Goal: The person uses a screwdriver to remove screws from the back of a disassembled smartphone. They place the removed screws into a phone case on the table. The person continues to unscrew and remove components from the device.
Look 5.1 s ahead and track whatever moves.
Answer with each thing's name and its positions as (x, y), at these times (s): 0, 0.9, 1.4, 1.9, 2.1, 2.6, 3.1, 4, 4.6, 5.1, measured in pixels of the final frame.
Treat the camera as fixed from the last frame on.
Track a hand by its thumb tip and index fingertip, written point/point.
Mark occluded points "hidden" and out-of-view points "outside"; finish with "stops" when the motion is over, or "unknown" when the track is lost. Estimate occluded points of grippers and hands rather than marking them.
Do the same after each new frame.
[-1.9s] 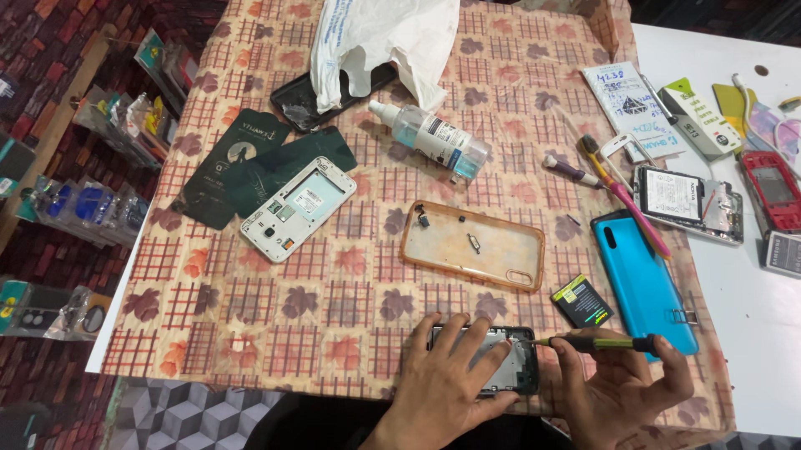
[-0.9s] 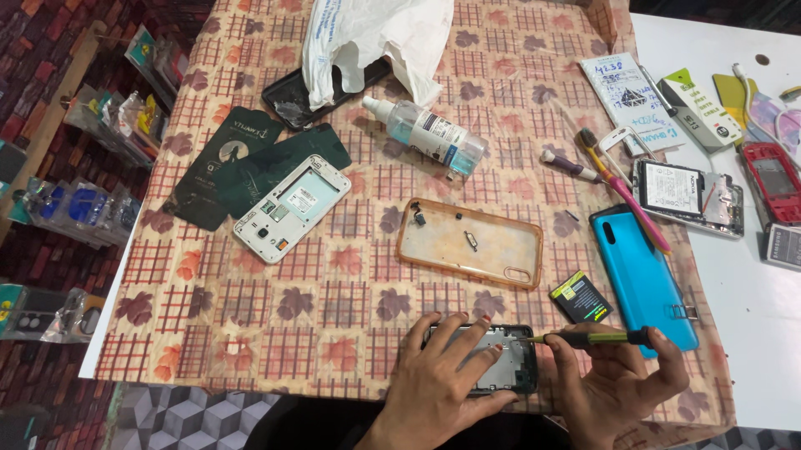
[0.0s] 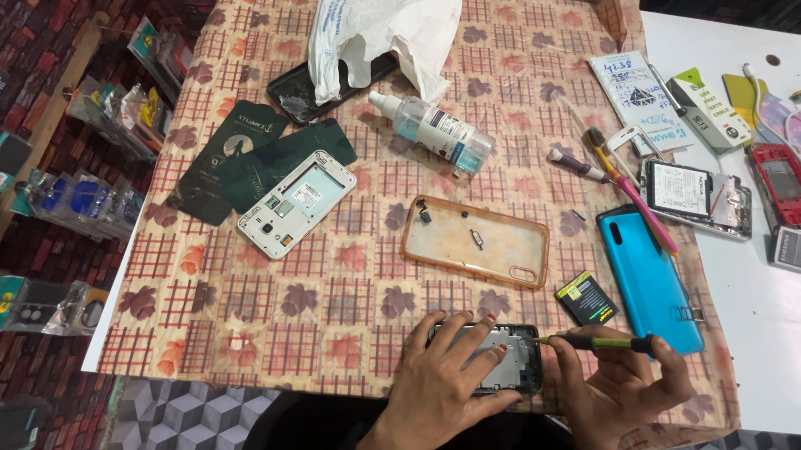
black and yellow-green screwdriver: (599, 342) (577, 332) (578, 321) (563, 325) (572, 321) (569, 332) (559, 329) (586, 329) (598, 324) (611, 318)
left hand: (514, 403)/(494, 355) (524, 404)/(501, 353) (519, 405)/(499, 353) (517, 399)/(498, 354) (523, 396)/(501, 354) (521, 399)/(515, 351) (522, 401)/(513, 360) (520, 401)/(509, 371) (524, 391)/(503, 352) (503, 357)/(506, 347)
right hand: (558, 338)/(652, 333) (549, 341)/(620, 320) (561, 338)/(622, 312) (539, 342)/(599, 319) (547, 340)/(606, 316) (556, 345)/(607, 319) (547, 346)/(595, 313) (571, 344)/(632, 311) (581, 329)/(656, 308) (592, 320)/(668, 301)

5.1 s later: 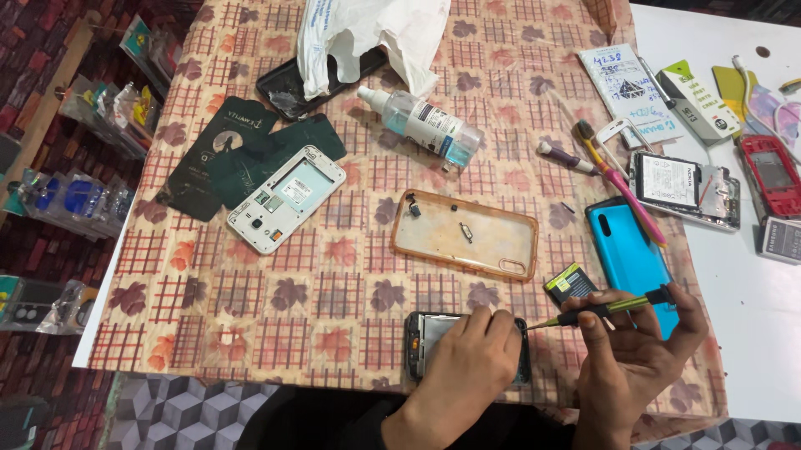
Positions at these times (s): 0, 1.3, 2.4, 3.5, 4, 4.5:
black and yellow-green screwdriver: (603, 310) (599, 312) (571, 330) (568, 333) (572, 332) (543, 324)
left hand: (496, 351)/(499, 340) (489, 340)/(487, 341) (501, 369)/(496, 333) stops
right hand: (584, 312)/(659, 293) (580, 314)/(660, 298) (538, 337)/(618, 319) (537, 341)/(613, 323) (538, 339)/(617, 318) (526, 342)/(573, 317)

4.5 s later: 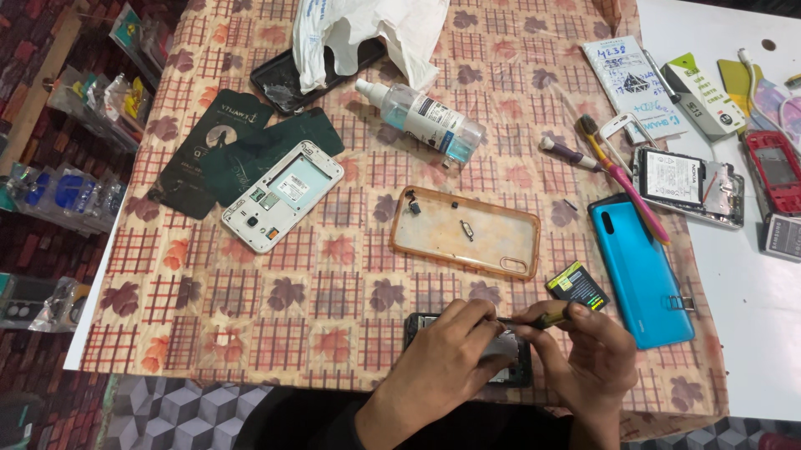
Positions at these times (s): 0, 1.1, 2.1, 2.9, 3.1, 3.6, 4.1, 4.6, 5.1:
black and yellow-green screwdriver: (543, 321) (568, 339) (577, 323) (580, 325) (577, 323) (566, 327) (564, 323) (566, 322) (572, 331)
left hand: (503, 368)/(494, 332) (508, 374)/(501, 334) (511, 386)/(499, 326) (513, 386)/(505, 321) (514, 389)/(507, 316) (515, 387)/(502, 307) (516, 389)/(507, 288) (514, 372)/(506, 293) (514, 371)/(503, 298)
right hand: (525, 339)/(574, 315) (559, 349)/(607, 330) (544, 326)/(629, 311) (544, 327)/(633, 315) (539, 328)/(620, 310) (544, 341)/(602, 316) (525, 334)/(601, 306) (537, 334)/(610, 306) (543, 338)/(614, 313)

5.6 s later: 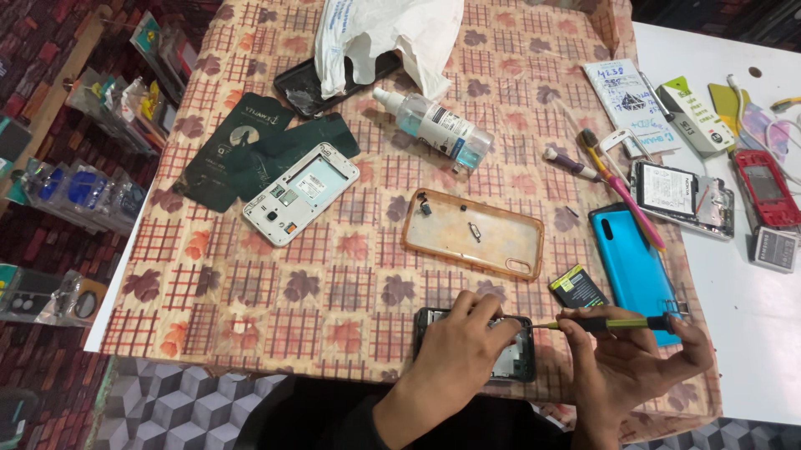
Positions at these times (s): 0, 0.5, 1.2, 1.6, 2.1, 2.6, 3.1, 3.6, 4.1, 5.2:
black and yellow-green screwdriver: (605, 324) (599, 323) (564, 323) (568, 323) (569, 325) (571, 328) (560, 321) (544, 316) (553, 316) (518, 215)
left hand: (498, 342)/(512, 329) (503, 333)/(505, 324) (490, 358)/(494, 322) (494, 356)/(496, 325) (496, 356)/(498, 325) (496, 355)/(498, 327) (497, 355)/(499, 327) (497, 355)/(499, 327) (498, 355)/(500, 327) (503, 359)/(498, 340)
right hand: (569, 316)/(663, 319) (567, 324)/(654, 321) (524, 329)/(606, 313) (529, 328)/(610, 311) (528, 329)/(609, 313) (529, 333)/(610, 319) (530, 333)/(596, 305) (520, 327)/(577, 304) (548, 331)/(585, 299) (514, 229)/(566, 178)

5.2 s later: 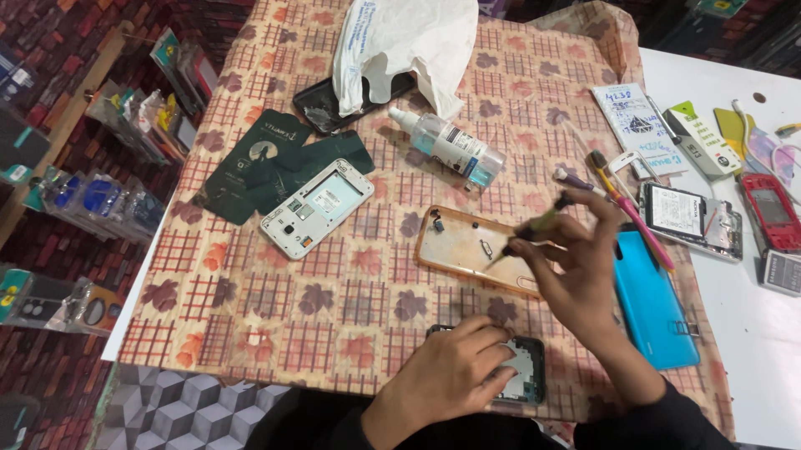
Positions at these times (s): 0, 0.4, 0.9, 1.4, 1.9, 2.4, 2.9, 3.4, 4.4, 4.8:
black and yellow-green screwdriver: (527, 233) (516, 242) (518, 241) (523, 240) (602, 317) (603, 373) (579, 346) (586, 346) stops
left hand: (511, 377)/(505, 358) (502, 344)/(496, 336) (468, 330)/(467, 320) (465, 327)/(463, 318) (474, 330)/(476, 320) (490, 354)/(486, 334) (453, 329)/(478, 308) (419, 314)/(427, 299) (428, 338)/(449, 333) (418, 326)/(441, 296)
right hand: (523, 247)/(575, 198) (508, 254)/(552, 210) (514, 251)/(557, 208) (517, 252)/(562, 208) (581, 323)/(666, 302) (589, 375)/(668, 359) (564, 348)/(645, 331) (569, 348)/(648, 334) (573, 348)/(648, 337) (576, 347)/(651, 332)

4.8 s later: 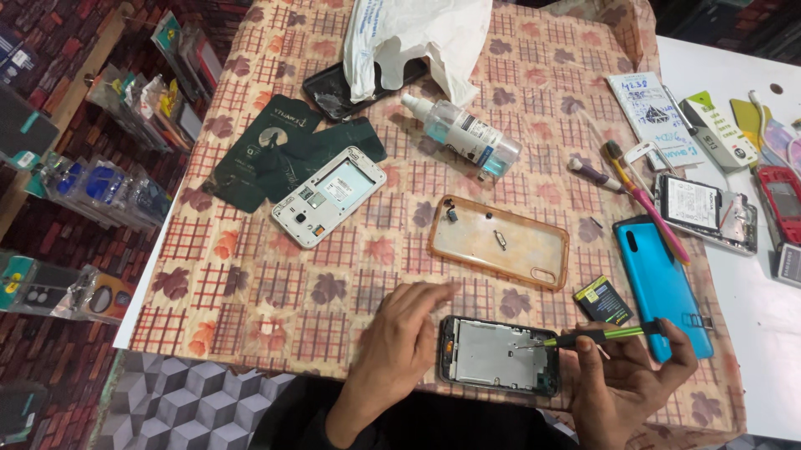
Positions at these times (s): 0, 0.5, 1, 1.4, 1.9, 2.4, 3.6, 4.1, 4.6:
black and yellow-green screwdriver: (598, 336) (605, 342) (603, 348) (607, 349) (593, 336) (584, 330) (577, 340) (596, 324) (580, 333)
left hand: (426, 317)/(449, 287) (468, 361)/(491, 335) (484, 391)/(486, 351) (482, 389)/(481, 343) (487, 389)/(478, 347) (487, 389)/(485, 345) (491, 392)/(489, 344) (497, 375)/(494, 338) (492, 356)/(484, 333)
right hand: (583, 339)/(659, 325) (592, 347)/(668, 336) (588, 352)/(668, 340) (594, 351)/(673, 345) (574, 340)/(652, 324) (566, 332)/(649, 319) (557, 341)/(633, 336) (576, 323)/(662, 313) (561, 335)/(636, 326)

